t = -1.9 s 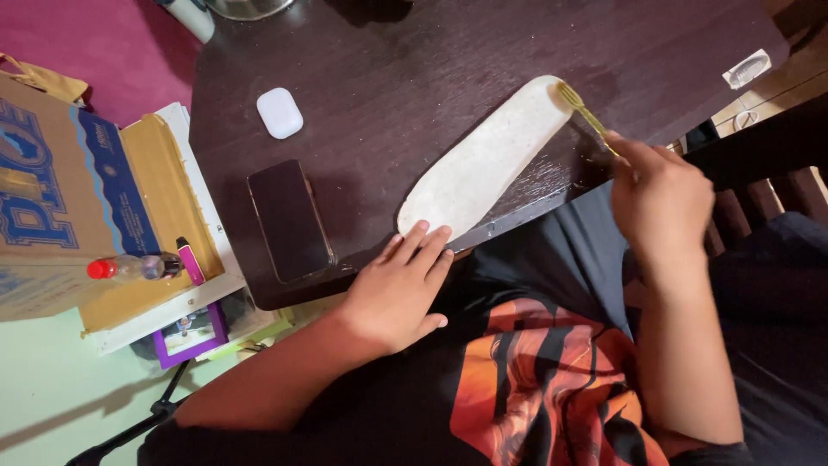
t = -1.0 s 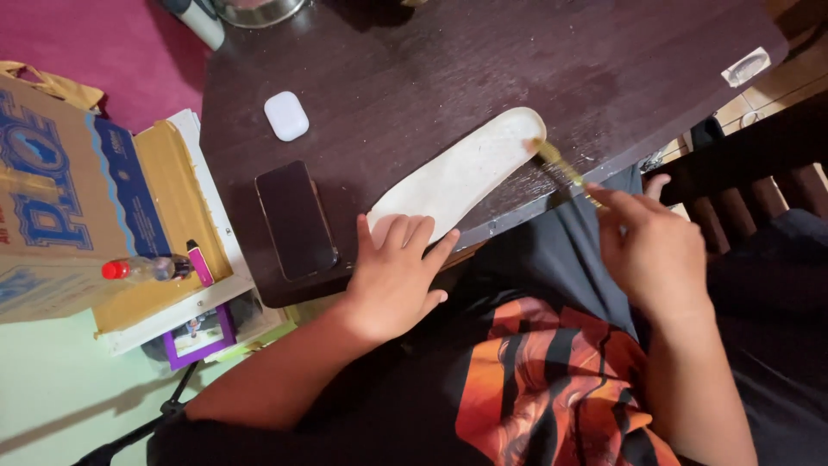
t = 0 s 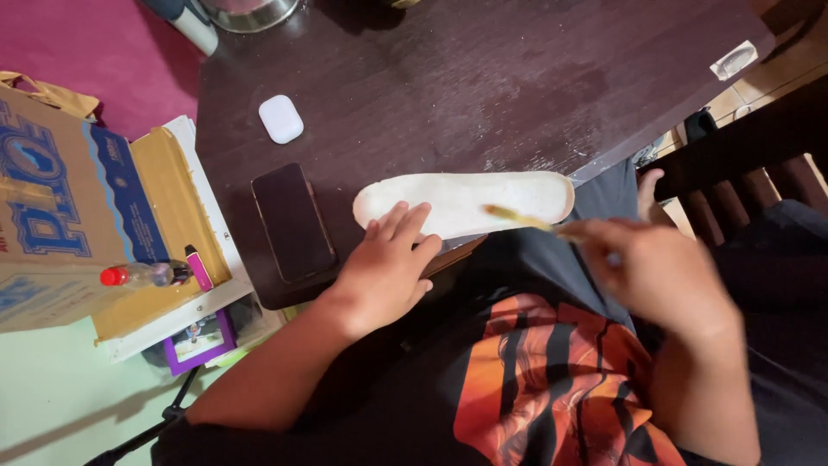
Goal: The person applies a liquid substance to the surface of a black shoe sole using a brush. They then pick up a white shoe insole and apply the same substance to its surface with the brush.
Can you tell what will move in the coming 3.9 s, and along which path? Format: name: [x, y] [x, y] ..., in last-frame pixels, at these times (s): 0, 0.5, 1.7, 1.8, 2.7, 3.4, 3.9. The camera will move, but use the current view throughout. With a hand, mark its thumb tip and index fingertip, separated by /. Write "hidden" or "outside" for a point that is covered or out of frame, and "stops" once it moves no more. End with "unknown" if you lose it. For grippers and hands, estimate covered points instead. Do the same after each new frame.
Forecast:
white shoe insole: [464, 203] [464, 203] [484, 196] [486, 196] [477, 186] [483, 181] [483, 180]
yellow toothbrush: [541, 225] [573, 187] [554, 197] [589, 175] [530, 195] [564, 162] [542, 189]
left hand: [425, 283]/[428, 249] [436, 290]/[455, 232] [460, 304]/[472, 235] [457, 303]/[466, 235] [454, 312]/[462, 237] stops
right hand: [590, 249]/[565, 229] [625, 199]/[593, 189] [564, 235]/[553, 210] [613, 220]/[607, 196] [540, 240]/[535, 218] [566, 205]/[563, 180] [549, 234]/[547, 228]

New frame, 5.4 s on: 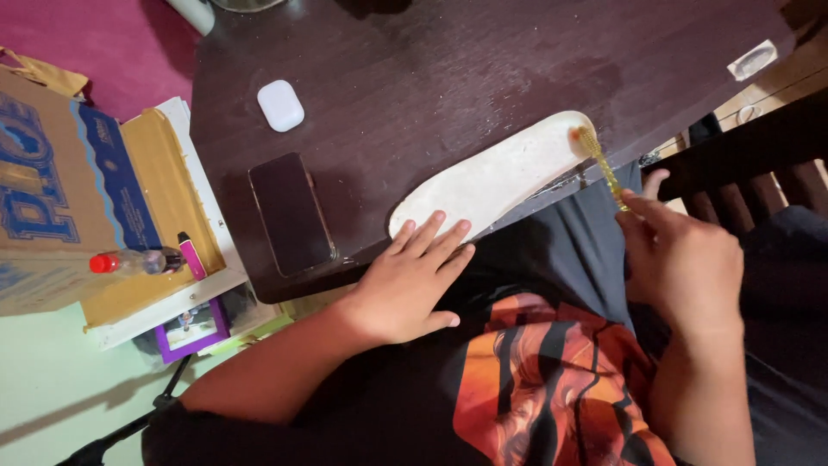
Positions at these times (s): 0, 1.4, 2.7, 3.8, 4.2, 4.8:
white shoe insole: [492, 179] [488, 170] [500, 158] [502, 165] [511, 157] [514, 150]
yellow toothbrush: [609, 177] [581, 174] [469, 219] [576, 201] [591, 187] [544, 214]
left hand: [456, 321]/[471, 247] [456, 318]/[471, 244] [447, 310]/[451, 230] [449, 312]/[454, 235] [437, 303]/[431, 230] [438, 314]/[435, 239]
right hand: [625, 219]/[629, 197] [596, 211]/[593, 183] [496, 250]/[488, 237] [597, 240]/[595, 216] [604, 229]/[602, 199] [563, 260]/[573, 258]

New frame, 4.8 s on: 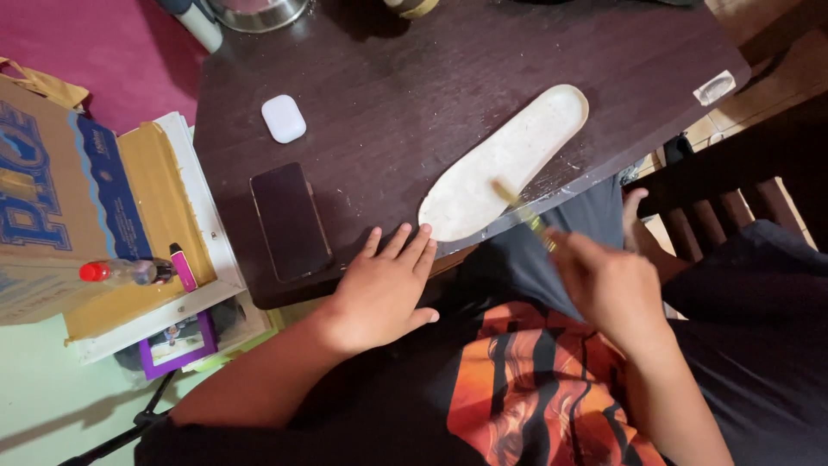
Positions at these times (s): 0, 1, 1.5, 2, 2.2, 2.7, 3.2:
white shoe insole: [505, 162] [505, 157] [505, 152] [502, 149] [498, 152] [496, 151] [492, 147]
yellow toothbrush: [533, 221] [511, 225] [482, 233] [482, 244] [517, 228] [545, 209] [529, 212]
left hand: [433, 317]/[430, 245] [433, 318]/[440, 242] [434, 319]/[442, 249] [432, 319]/[442, 251] [438, 320]/[445, 249] [437, 315]/[449, 245] [446, 293]/[445, 241]
right hand: [551, 265]/[560, 263] [535, 272]/[542, 265] [503, 264]/[505, 262] [505, 271]/[497, 261] [547, 263]/[534, 242] [570, 246]/[561, 216] [560, 249]/[545, 218]

